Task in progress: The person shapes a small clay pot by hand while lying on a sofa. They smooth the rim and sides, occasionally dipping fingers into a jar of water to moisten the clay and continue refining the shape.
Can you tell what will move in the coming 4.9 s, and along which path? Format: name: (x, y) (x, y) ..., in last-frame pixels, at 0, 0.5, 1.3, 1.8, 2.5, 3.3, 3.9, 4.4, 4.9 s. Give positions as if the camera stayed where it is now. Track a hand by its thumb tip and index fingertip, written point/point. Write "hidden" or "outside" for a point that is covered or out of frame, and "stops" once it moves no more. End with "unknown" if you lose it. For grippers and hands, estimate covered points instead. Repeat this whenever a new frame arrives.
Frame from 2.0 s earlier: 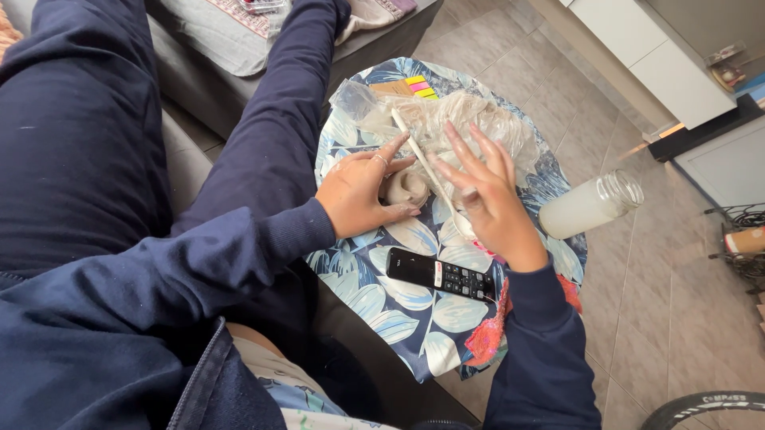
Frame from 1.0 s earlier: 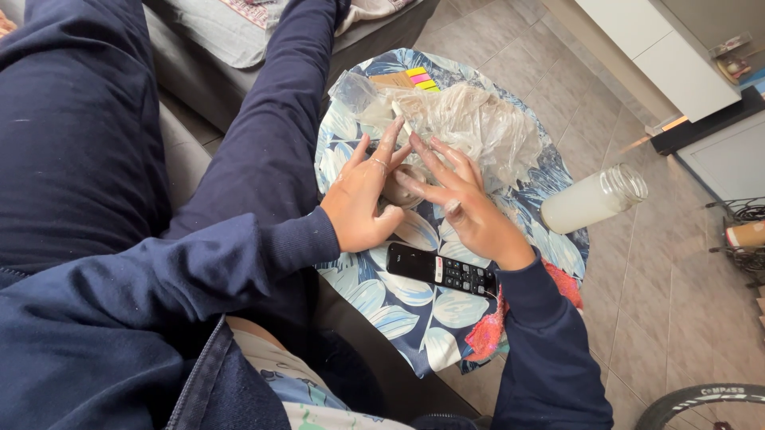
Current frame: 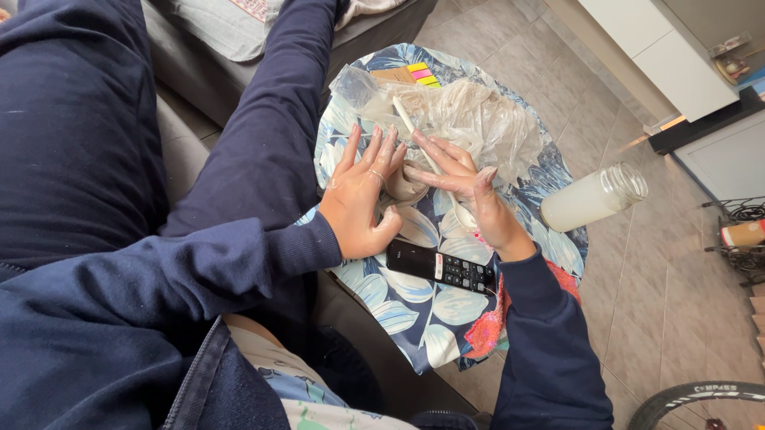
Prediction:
left hand: (392, 214)/(400, 140) (392, 213)/(397, 138) (386, 216)/(400, 135) (385, 211)/(403, 137) (424, 210)/(398, 121) (388, 193)/(400, 104) (378, 178)/(402, 104) (415, 224)/(398, 105) (418, 208)/(414, 111)
right hand: (486, 175)/(409, 175) (490, 169)/(407, 179) (483, 176)/(418, 184) (490, 171)/(427, 186) (480, 166)/(421, 151) (453, 185)/(410, 157) (449, 194)/(394, 178) (448, 192)/(413, 168) (443, 185)/(416, 170)

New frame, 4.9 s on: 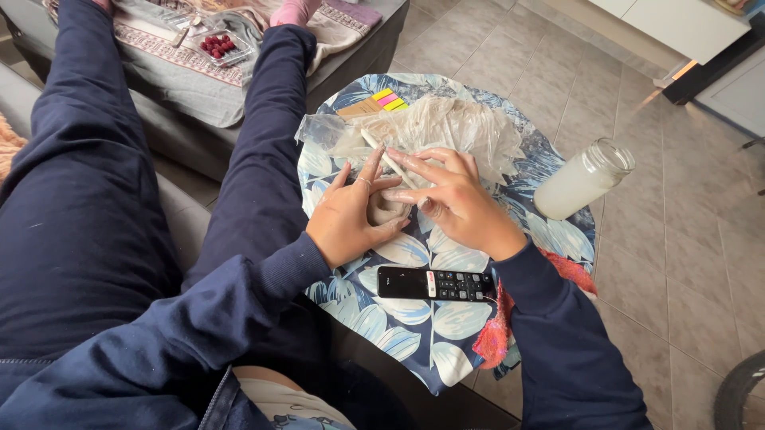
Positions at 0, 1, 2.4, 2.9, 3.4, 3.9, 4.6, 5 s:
left hand: (403, 229)/(377, 142) (399, 228)/(359, 135) (402, 230)/(354, 139) (401, 236)/(374, 138) (406, 232)/(375, 141) (405, 234)/(377, 141) (408, 228)/(372, 140) (400, 233)/(369, 136)
right hand: (413, 207)/(392, 195) (406, 226)/(377, 209) (422, 205)/(389, 193) (416, 203)/(392, 190) (384, 225)/(384, 205) (410, 215)/(399, 208) (390, 223)/(388, 196) (380, 244)/(384, 204)

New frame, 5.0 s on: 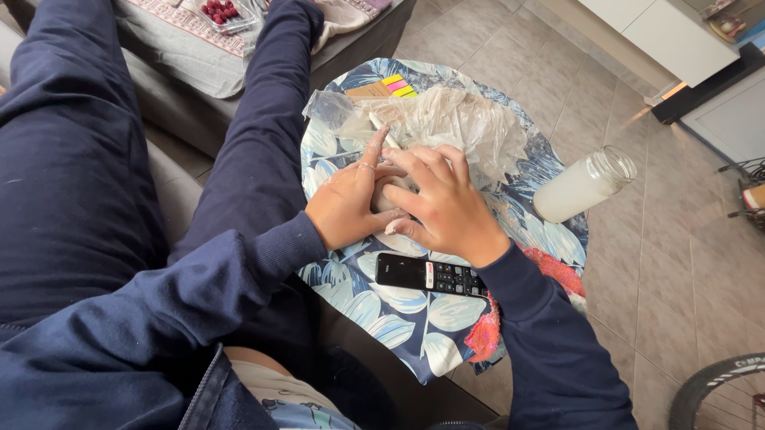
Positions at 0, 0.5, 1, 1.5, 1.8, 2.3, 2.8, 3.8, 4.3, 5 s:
left hand: (402, 221)/(380, 120) (407, 221)/(388, 124) (409, 218)/(386, 130) (406, 222)/(384, 141) (404, 230)/(376, 155) (393, 220)/(382, 158) (374, 213)/(385, 164) (394, 225)/(381, 126) (394, 219)/(388, 131) (392, 219)/(386, 130)
right hand: (384, 231)/(390, 191) (407, 201)/(413, 196) (398, 202)/(399, 183) (418, 205)/(402, 179) (430, 203)/(418, 165) (416, 232)/(400, 169) (409, 214)/(381, 170) (416, 191)/(397, 191) (461, 161)/(455, 159) (582, 165)/(573, 163)

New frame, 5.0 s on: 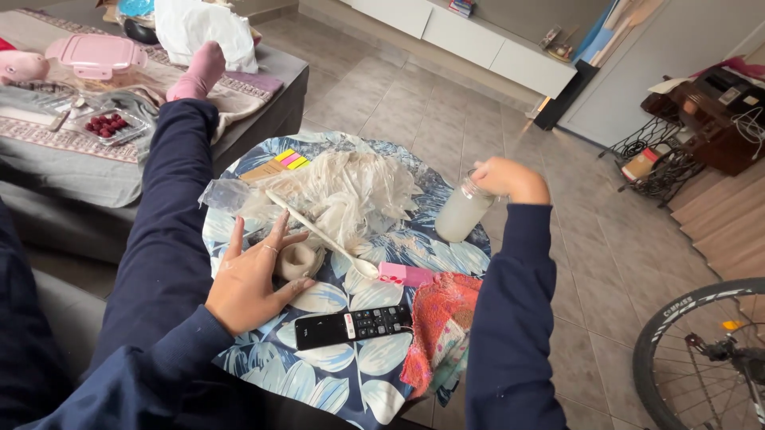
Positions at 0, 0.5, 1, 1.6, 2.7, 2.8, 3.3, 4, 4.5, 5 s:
right hand: (475, 186)/(469, 186) (469, 192)/(483, 188) (469, 196)/(480, 193) (462, 192)/(471, 185) (464, 178)/(469, 185) (463, 177)/(469, 185) (465, 181)/(468, 185) (466, 193)/(468, 196) (463, 227)/(464, 229) (464, 189)/(466, 190)

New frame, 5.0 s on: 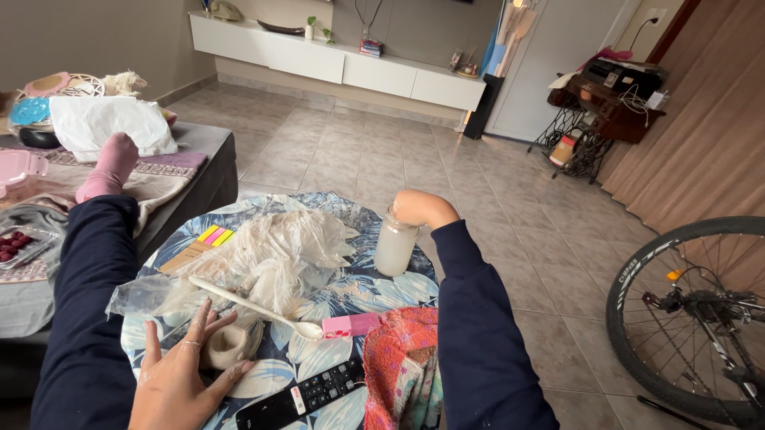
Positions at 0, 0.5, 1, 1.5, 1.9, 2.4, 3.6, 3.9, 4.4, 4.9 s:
right hand: (400, 224)/(402, 224) (401, 219)/(402, 217) (393, 216)/(397, 219) (395, 216)/(396, 219) (394, 215)/(398, 218) (400, 215)/(402, 216) (403, 216)/(404, 214) (405, 217)/(401, 217) (404, 233)/(409, 222) (412, 205)/(409, 200)

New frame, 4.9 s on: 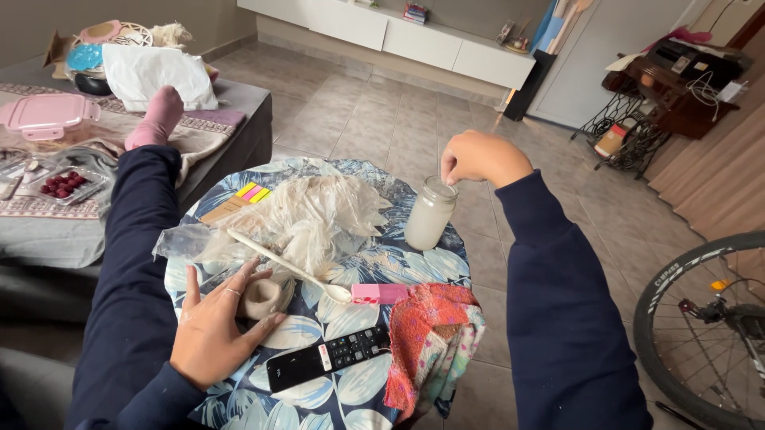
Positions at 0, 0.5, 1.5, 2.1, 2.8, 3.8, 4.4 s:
right hand: (452, 183)/(449, 178) (443, 204)/(443, 198) (437, 204)/(438, 202) (439, 207)/(434, 207) (434, 182)/(434, 178) (436, 192)/(438, 191) (434, 200)/(432, 204)

